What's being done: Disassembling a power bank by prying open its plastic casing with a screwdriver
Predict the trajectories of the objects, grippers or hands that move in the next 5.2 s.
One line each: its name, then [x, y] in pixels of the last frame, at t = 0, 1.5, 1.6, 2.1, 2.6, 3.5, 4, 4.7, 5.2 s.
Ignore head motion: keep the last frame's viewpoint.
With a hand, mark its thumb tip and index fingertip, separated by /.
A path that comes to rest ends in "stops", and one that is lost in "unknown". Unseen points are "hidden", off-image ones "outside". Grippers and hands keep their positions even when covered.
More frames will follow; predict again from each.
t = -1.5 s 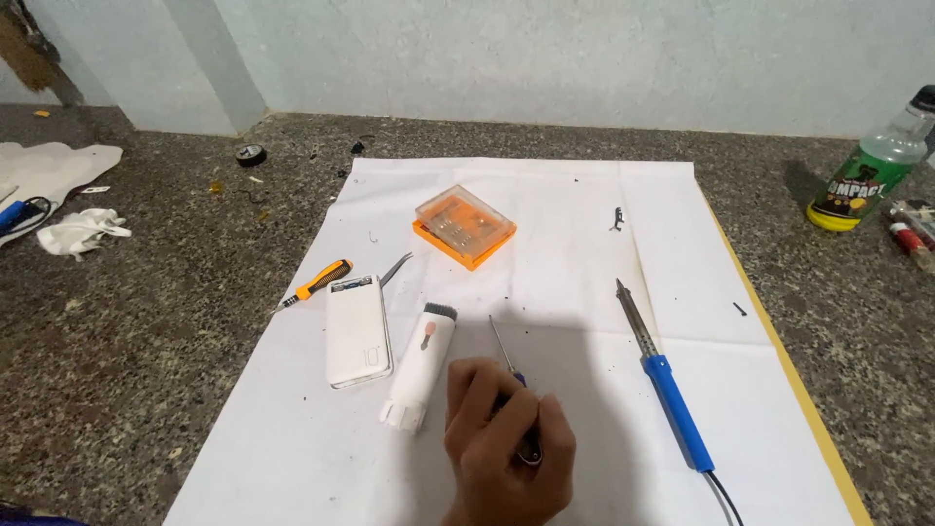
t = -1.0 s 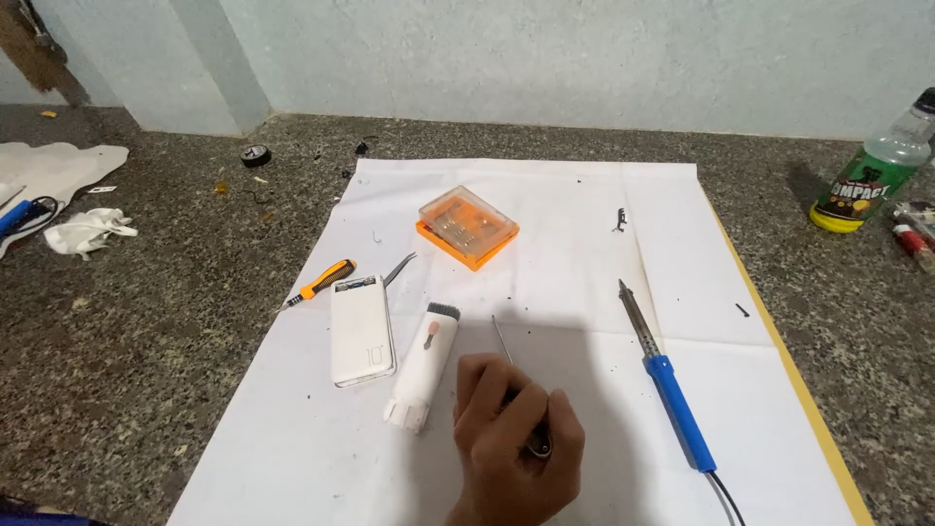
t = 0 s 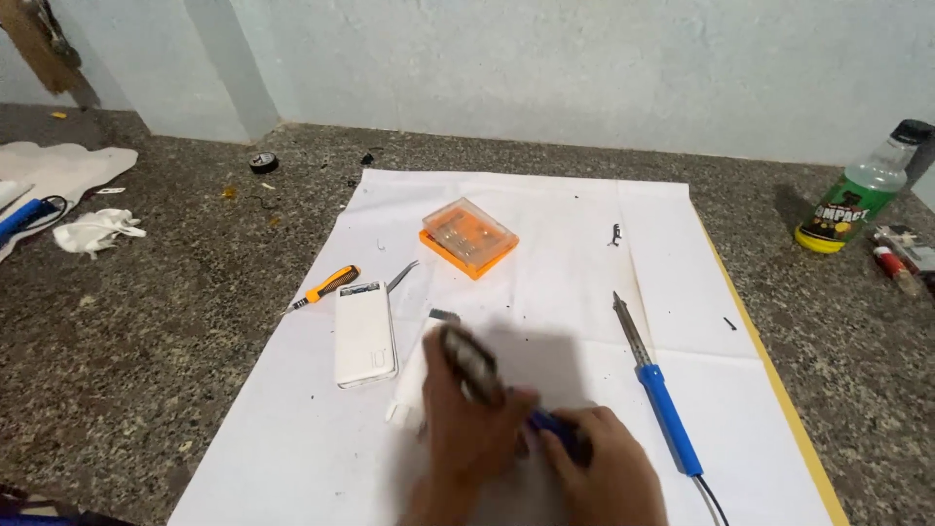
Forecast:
open-ended power bank casing: [472, 368] [530, 362] [530, 362] [533, 362] [515, 346] [507, 340] [525, 357] [530, 330] [539, 321]
blue and gray screwdriver: [544, 424] [682, 215] [682, 215] [685, 218] [621, 222] [593, 218] [626, 215] [613, 227] [578, 231]
left hand: [527, 397]/[462, 331] [542, 371]/[563, 325] [542, 371]/[564, 324] [544, 369]/[566, 319] [523, 348]/[543, 304] [521, 336]/[536, 301] [534, 359]/[554, 315] [564, 325]/[536, 339] [557, 308]/[548, 306]
right hand: [548, 435]/[554, 418] [757, 122]/[701, 189] [750, 127]/[697, 190] [758, 126]/[700, 191] [695, 122]/[650, 182] [655, 122]/[576, 176] [677, 116]/[617, 192] [674, 126]/[622, 173] [626, 130]/[560, 178]

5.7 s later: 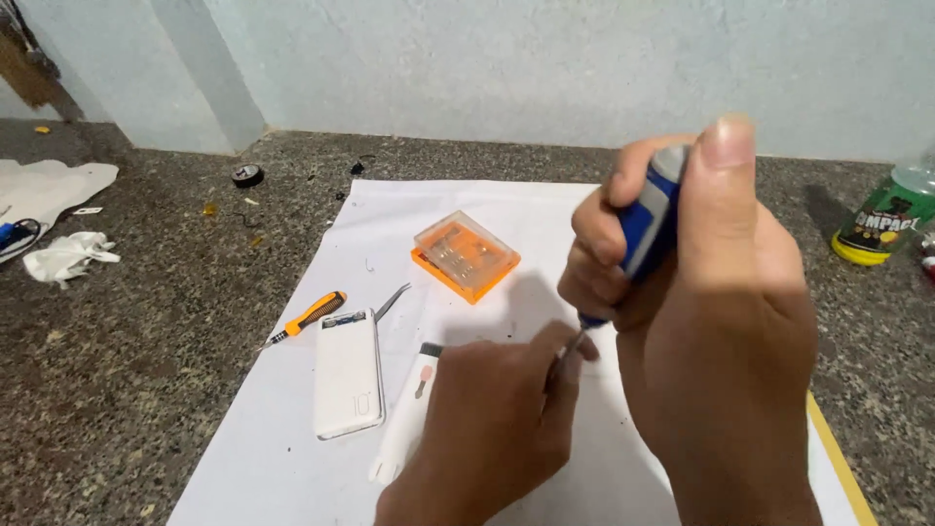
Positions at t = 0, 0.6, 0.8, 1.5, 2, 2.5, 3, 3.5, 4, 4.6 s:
open-ended power bank casing: [554, 374] [534, 408] [532, 410] [520, 382] [528, 383] [528, 394] [526, 384] stops
blue and gray screwdriver: [625, 266] [617, 280] [586, 273] [624, 277] [642, 269] [618, 290] [619, 297] [619, 280] [568, 313] [596, 298]
left hand: [567, 359]/[581, 358] [527, 402]/[552, 383] [540, 384]/[547, 379] [569, 383]/[533, 379] [556, 377]/[527, 375] [562, 388]/[527, 392] [560, 377]/[528, 384] [555, 373]/[526, 380] [552, 359]/[524, 370] [556, 368]/[527, 379]
right hand: [721, 126]/[616, 204] [672, 144]/[591, 172] [653, 164]/[568, 206] [691, 144]/[660, 179] [712, 146]/[661, 213] [680, 148]/[663, 257] [695, 151]/[615, 252] [694, 169]/[611, 245] [646, 172]/[582, 253] [653, 156]/[556, 217]

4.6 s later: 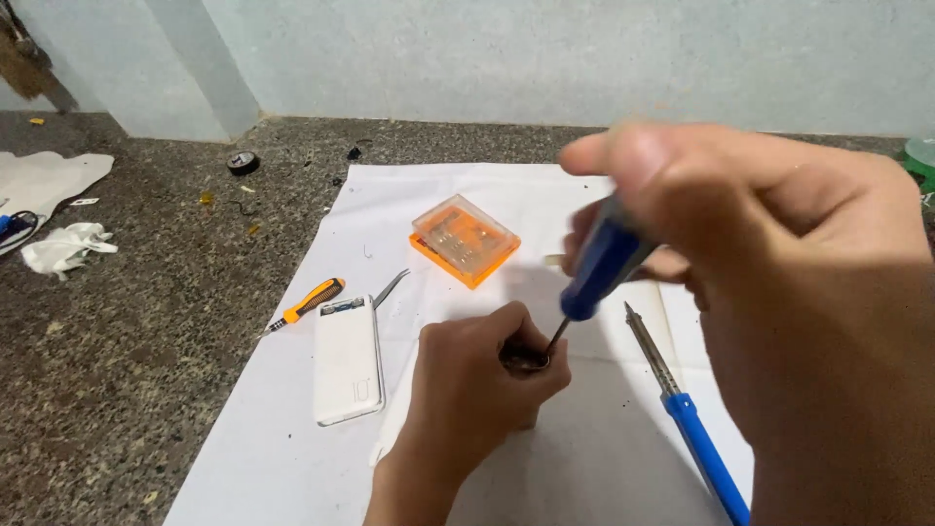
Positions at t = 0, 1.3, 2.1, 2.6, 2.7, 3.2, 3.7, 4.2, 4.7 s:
open-ended power bank casing: [524, 362] [508, 380] [493, 370] [505, 389] [508, 394] [501, 383] [509, 404] [512, 394] [496, 374]
blue and gray screwdriver: [596, 276] [595, 296] [623, 241] [583, 258] [574, 257] [665, 248] [600, 265] [607, 256] [485, 286]
left hand: [557, 352]/[527, 362] [549, 406]/[575, 374] [533, 377]/[560, 351] [552, 401]/[567, 381] [557, 407]/[569, 388] [551, 378]/[557, 349] [573, 404]/[536, 414] [574, 395]/[561, 393] [442, 319]/[526, 309]
right hand: [659, 121]/[555, 191] [667, 132]/[608, 238] [703, 136]/[642, 181] [792, 86]/[726, 182] [759, 101]/[700, 195] [704, 125]/[647, 222] [640, 137]/[591, 238] [658, 134]/[604, 246] [535, 169]/[500, 227]

